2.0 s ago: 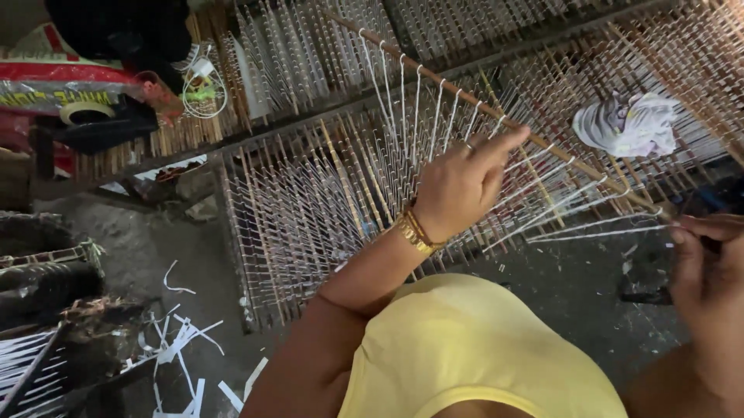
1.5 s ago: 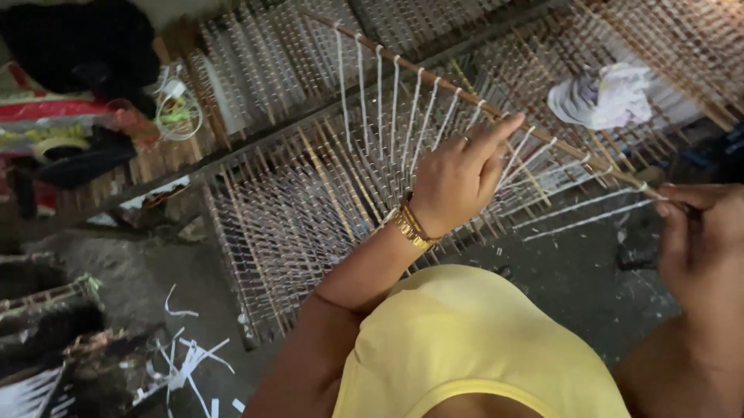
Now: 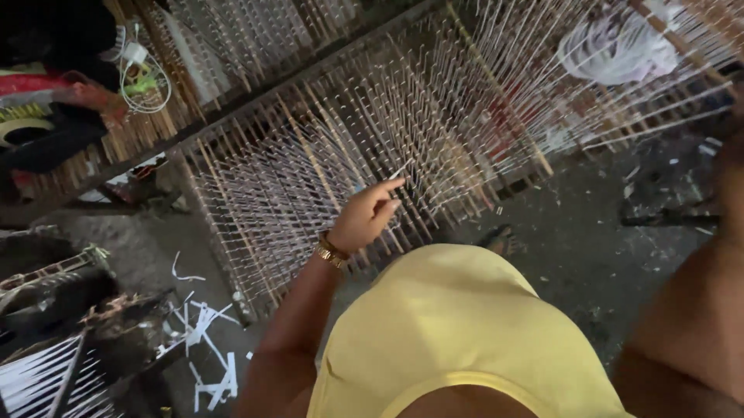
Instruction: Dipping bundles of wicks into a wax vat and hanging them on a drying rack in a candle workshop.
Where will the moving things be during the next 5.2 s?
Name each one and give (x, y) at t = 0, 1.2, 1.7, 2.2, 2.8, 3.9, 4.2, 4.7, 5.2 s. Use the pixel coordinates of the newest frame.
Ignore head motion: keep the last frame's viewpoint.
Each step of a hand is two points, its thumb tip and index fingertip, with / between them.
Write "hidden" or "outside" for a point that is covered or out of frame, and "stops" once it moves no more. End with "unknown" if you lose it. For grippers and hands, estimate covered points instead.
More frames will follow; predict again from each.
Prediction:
crumpled white patterned cloth: (618, 46) (618, 46) (618, 46) (619, 47) (715, 5) (240, 170) (252, 181) stops
thin wax-coated tool: (398, 173) (418, 161) (418, 161) (418, 161) (418, 161) (388, 179) stops
left hand: (396, 204)/(406, 182) (448, 218)/(453, 202) (462, 215)/(466, 197) (461, 211)/(455, 198) (470, 199)/(469, 184) (289, 180)/(244, 179) (372, 200)/(367, 194) stops
right hand: (730, 97)/(721, 90) (569, 164)/(570, 156) (554, 168)/(552, 150) (601, 79)/(619, 39) (650, 30)/(654, 31) (545, 181)/(537, 186) (572, 152)/(563, 154) (524, 145)/(514, 145) (509, 151)/(510, 146)

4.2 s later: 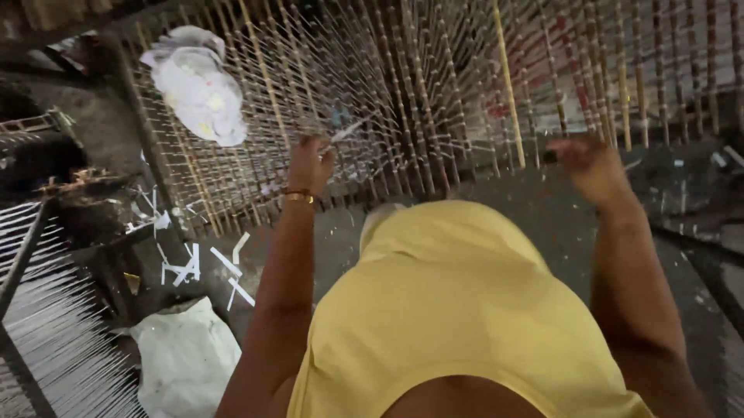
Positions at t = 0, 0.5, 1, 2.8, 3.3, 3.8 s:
thin wax-coated tool: (346, 131) (350, 135) (352, 133) (429, 296) (403, 322) (375, 302)
bundle of yellow and brown wick rods: (507, 81) (508, 71) (512, 63) hidden hidden outside
left hand: (330, 150)/(327, 140) (332, 153)/(329, 146) (330, 152)/(329, 145) (394, 280)/(397, 282) (378, 308)/(381, 306) (360, 288)/(356, 283)
right hand: (558, 152)/(549, 150) (513, 126)/(503, 124) (497, 127)/(500, 123) unknown

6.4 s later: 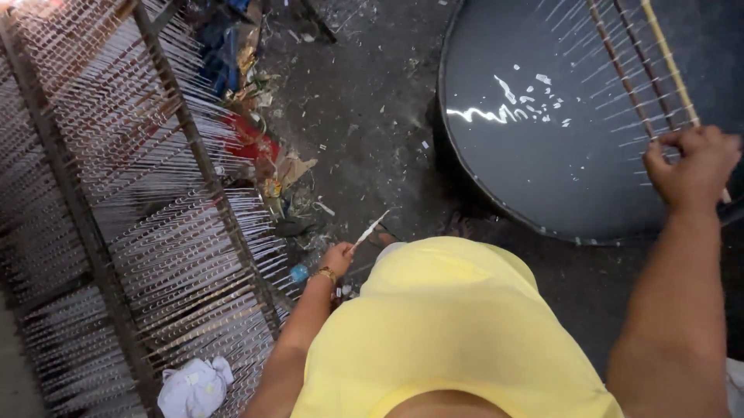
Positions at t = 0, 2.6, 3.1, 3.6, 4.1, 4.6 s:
thin wax-coated tool: (369, 231) (279, 252) (210, 325) (190, 317) (196, 294) (199, 289)
bundle of yellow and brown wick rods: (645, 70) hidden hidden (110, 154) (108, 177) (124, 185)
left hand: (353, 249)/(356, 250) (292, 287)/(286, 274) (237, 353)/(230, 343) (216, 342)/(214, 333) (215, 319)/(220, 313) (215, 312)/(220, 306)

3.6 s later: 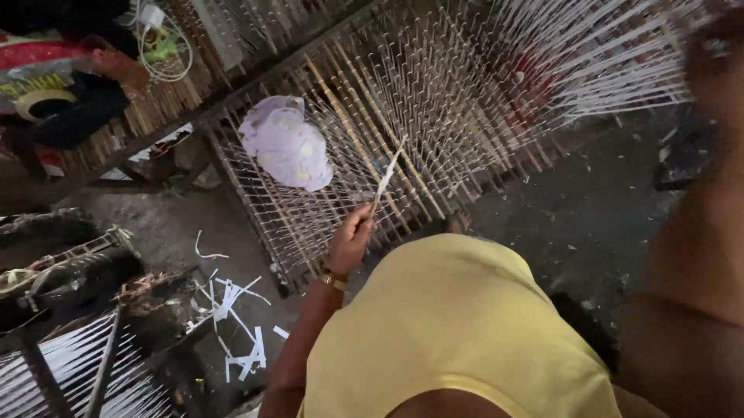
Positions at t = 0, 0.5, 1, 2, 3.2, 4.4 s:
thin wax-coated tool: (388, 174) (411, 168) (417, 170) (419, 169) (429, 166) (427, 168)
bundle of yellow and brown wick rods: (622, 52) (568, 19) (545, 30) (559, 72) stops
left hand: (368, 221)/(370, 203) (394, 214)/(392, 201) (403, 213)/(401, 202) (407, 211)/(402, 200) (415, 205)/(409, 195) (413, 207)/(408, 197)
right hand: (696, 32)/(698, 21) (581, 86)/(580, 87) (562, 99)/(558, 97) (656, 98)/(661, 84) (635, 96)/(637, 84) (626, 70)/(622, 56)

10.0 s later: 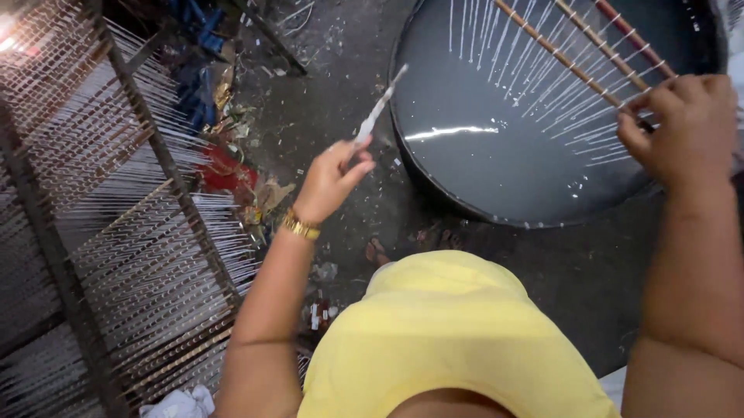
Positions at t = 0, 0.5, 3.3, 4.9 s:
thin wax-coated tool: (378, 110) (351, 164) hidden hidden
bundle of tan and red wick rods: (599, 44) (555, 79) (614, 68) hidden
left hand: (368, 163)/(370, 137) (349, 207)/(349, 197) unknown
right hand: (627, 115)/(639, 104) (577, 134)/(582, 127) (647, 97)/(659, 96) unknown

